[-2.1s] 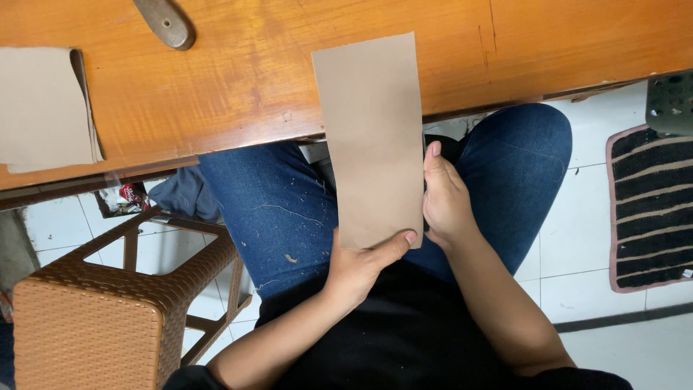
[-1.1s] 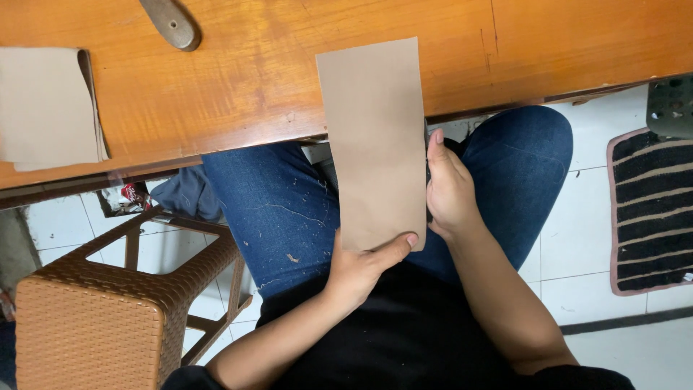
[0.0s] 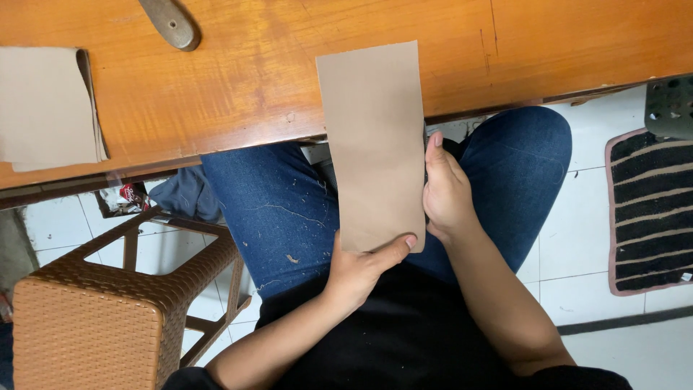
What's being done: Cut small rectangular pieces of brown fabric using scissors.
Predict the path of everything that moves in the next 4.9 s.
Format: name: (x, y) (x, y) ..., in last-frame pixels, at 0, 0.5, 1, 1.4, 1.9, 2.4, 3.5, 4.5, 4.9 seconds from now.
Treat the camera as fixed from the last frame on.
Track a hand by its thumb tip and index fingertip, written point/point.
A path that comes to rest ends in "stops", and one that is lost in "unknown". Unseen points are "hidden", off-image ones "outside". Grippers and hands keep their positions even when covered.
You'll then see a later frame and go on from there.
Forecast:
brown rectangular fabric piece: (376, 146) (376, 146) (377, 148) (373, 147) (370, 148) (369, 156) (349, 351) outside outside
black thread snip scissors: hidden hidden (429, 171) hidden hidden hidden (438, 381) hidden hidden
left hand: (415, 233)/(405, 221) (414, 232)/(403, 220) (415, 232)/(405, 221) (411, 240)/(394, 202) (414, 236)/(401, 223) (411, 244)/(397, 223) (333, 364)/(355, 307) outside/(316, 389) outside
right hand: (443, 125)/(399, 155) (442, 122)/(395, 155) (449, 125)/(406, 156) (435, 133)/(392, 133) (435, 123)/(388, 154) (432, 127)/(388, 151) outside/(407, 374) outside/(374, 381) outside/(381, 379)

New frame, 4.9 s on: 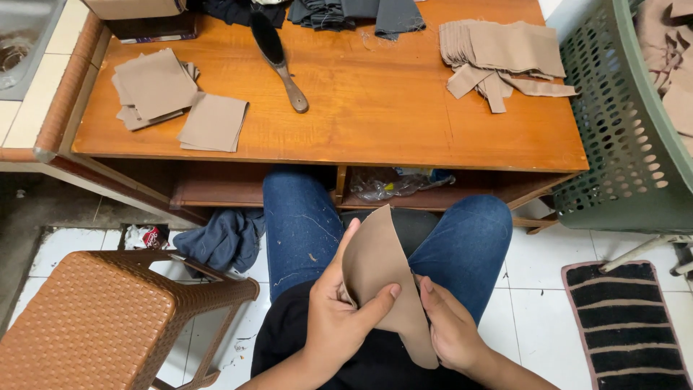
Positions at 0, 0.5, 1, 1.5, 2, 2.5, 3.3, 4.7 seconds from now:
right hand: (427, 280)/(386, 283) (427, 274)/(384, 281) (426, 273)/(384, 279) (423, 274)/(380, 281) (426, 269)/(418, 305) stops

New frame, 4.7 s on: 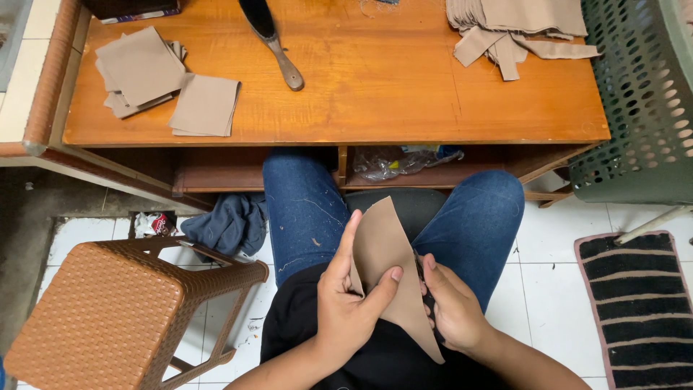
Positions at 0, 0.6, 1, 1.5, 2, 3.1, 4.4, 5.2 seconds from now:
right hand: (428, 255)/(422, 293) (432, 252)/(423, 290) (430, 255)/(421, 291) (429, 254)/(407, 289) (428, 253)/(423, 290) (430, 247)/(393, 268) (431, 245)/(379, 251) (430, 244)/(388, 260)

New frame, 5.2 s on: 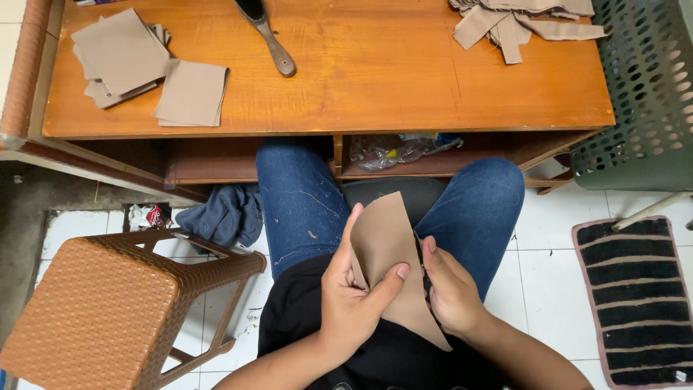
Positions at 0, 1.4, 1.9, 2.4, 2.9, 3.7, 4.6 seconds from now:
brown rectangular fabric piece: (392, 260) (397, 263) (397, 263) (398, 264) (404, 266) (405, 266) (407, 270)
black thread snip scissors: (424, 273) hidden hidden (426, 264) hidden hidden (430, 245)
left hand: (403, 269)/(356, 206) (407, 269)/(361, 209) (406, 270)/(363, 208) (408, 270)/(365, 208) (415, 273)/(373, 207) (414, 274)/(375, 209) (419, 280)/(385, 213)
right hand: (429, 239)/(386, 255) (430, 235)/(382, 241) (430, 235)/(380, 240) (433, 233)/(387, 234) (436, 227)/(387, 233) (437, 226)/(393, 237) (441, 221)/(396, 238)

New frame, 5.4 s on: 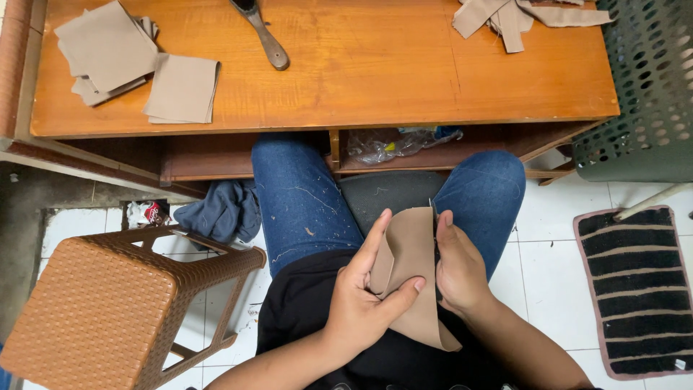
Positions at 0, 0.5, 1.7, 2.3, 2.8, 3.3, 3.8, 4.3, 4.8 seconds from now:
brown rectangular fabric piece: (409, 271) (408, 270) (390, 235) (405, 205) (355, 184) (387, 185) (363, 201) (332, 215) (351, 219)
black thread snip scissors: (436, 238) (444, 241) (467, 213) (470, 243) (443, 241) (447, 245) (448, 260) (444, 243) (451, 235)
left hand: (420, 281)/(386, 212) (391, 258)/(385, 212) (366, 257)/(362, 265) (416, 252)/(435, 261) (404, 219)/(356, 141) (396, 202)/(413, 186) (383, 213)/(394, 178) (375, 238)/(380, 186) (383, 244)/(384, 194)
right hand: (448, 212)/(409, 228) (455, 235)/(427, 237) (433, 213)/(442, 192) (446, 225)/(454, 238) (430, 225)/(432, 236) (437, 227)/(440, 248) (418, 250)/(411, 244) (415, 241)/(402, 241) (417, 237)/(418, 249)

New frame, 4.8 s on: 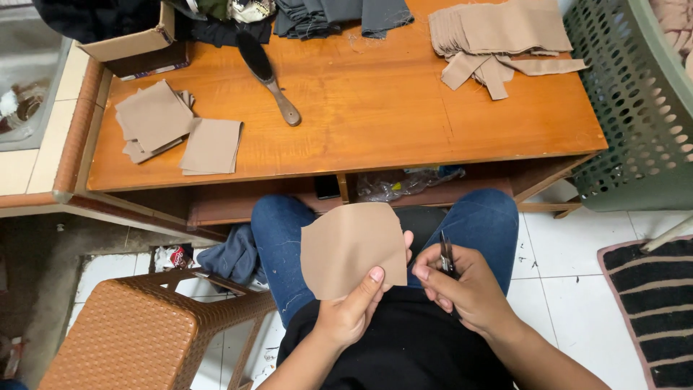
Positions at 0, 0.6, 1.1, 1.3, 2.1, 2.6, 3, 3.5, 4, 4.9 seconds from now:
brown rectangular fabric piece: (353, 250) (359, 254) (341, 254) (349, 258) (343, 257) (347, 256) (329, 255) (364, 263) (360, 259) (352, 259)
left hand: (381, 271)/(382, 227) (393, 278)/(400, 241) (372, 273)/(361, 224) (386, 279)/(392, 241) (374, 277)/(363, 244) (385, 276)/(362, 236) (379, 274)/(356, 233) (405, 288)/(355, 221) (398, 288)/(341, 221) (398, 287)/(341, 220)
right hand: (416, 266)/(418, 278) (413, 268)/(417, 277) (436, 257)/(436, 286) (414, 269)/(407, 270) (414, 268)/(416, 276) (419, 264)/(424, 277) (434, 248)/(431, 267) (423, 255)/(423, 261) (423, 255)/(418, 266) (422, 253)/(421, 261)

